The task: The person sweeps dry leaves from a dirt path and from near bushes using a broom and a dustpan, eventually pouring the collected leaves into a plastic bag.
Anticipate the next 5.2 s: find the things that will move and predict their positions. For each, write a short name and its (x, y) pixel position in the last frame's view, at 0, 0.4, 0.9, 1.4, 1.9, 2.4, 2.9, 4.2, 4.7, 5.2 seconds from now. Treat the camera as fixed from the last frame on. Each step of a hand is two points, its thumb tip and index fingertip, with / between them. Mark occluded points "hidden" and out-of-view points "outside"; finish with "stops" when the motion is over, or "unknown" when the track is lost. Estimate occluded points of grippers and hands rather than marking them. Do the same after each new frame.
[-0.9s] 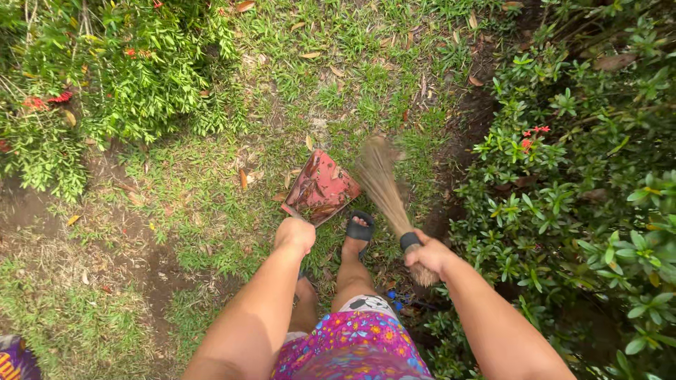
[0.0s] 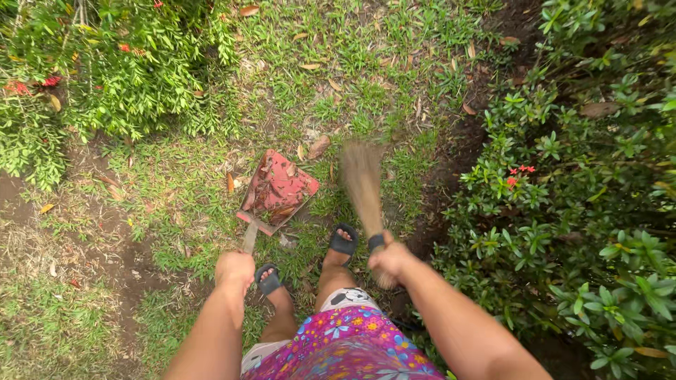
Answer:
stick broom with black band: (369, 209) (383, 193) (311, 233) (340, 172) (288, 262) (262, 266) (260, 220) (215, 331) (263, 263) (249, 309)
red long-handled dustpan: (278, 193) (270, 195) (255, 200) (231, 231) (211, 240) (175, 270) (151, 284) (150, 294) (158, 294) (147, 303)
left hand: (246, 253)/(252, 267) (258, 247)/(255, 251) (253, 250)/(249, 252) (228, 289)/(233, 286) (206, 304)/(212, 301) (180, 320)/(181, 320) (133, 345)/(136, 341) (151, 342)/(153, 338) (160, 355)/(163, 346) (153, 358)/(158, 352)
right hand: (372, 264)/(382, 234) (420, 254)/(421, 211) (349, 287)/(346, 245) (351, 218)/(357, 198) (349, 318)/(345, 266) (295, 318)/(301, 273) (283, 269)/(287, 240) outside/(271, 334) (275, 304)/(283, 283) (294, 368)/(301, 317)

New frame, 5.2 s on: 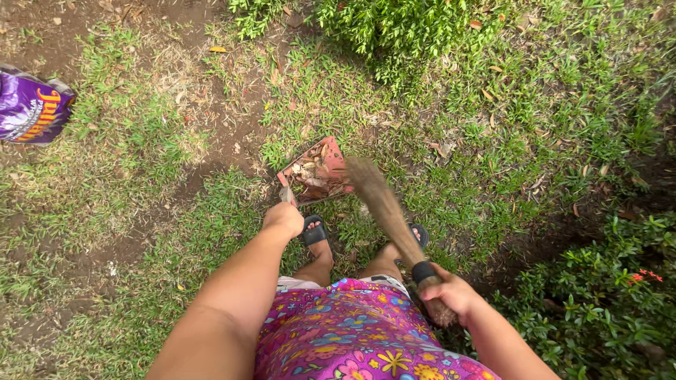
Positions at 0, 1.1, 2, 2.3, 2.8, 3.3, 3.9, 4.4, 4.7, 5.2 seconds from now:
stick broom with black band: (396, 230) (382, 225) (417, 281) (352, 281) (336, 312) (316, 322) (342, 338) (357, 334) (329, 329) (321, 329)
red long-handled dustpan: (316, 172) (315, 175) (291, 219) (264, 231) (261, 226) (253, 259) (263, 267) (255, 260) (253, 258) (243, 257)
left hand: (293, 216)/(291, 215) (304, 225)/(293, 223) (214, 259)/(218, 253) (239, 265)/(236, 265) (208, 272)/(208, 277) (217, 299)/(213, 295) (222, 304)/(220, 299) (216, 296)/(213, 289) (206, 300)/(206, 302) (209, 291)/(212, 291)
right hand: (426, 295)/(429, 264) (388, 272)/(402, 249) (419, 320)/(423, 317) (337, 318)/(340, 317) outside/(356, 359) outside/(335, 367) outside/(351, 378) outside outside outside

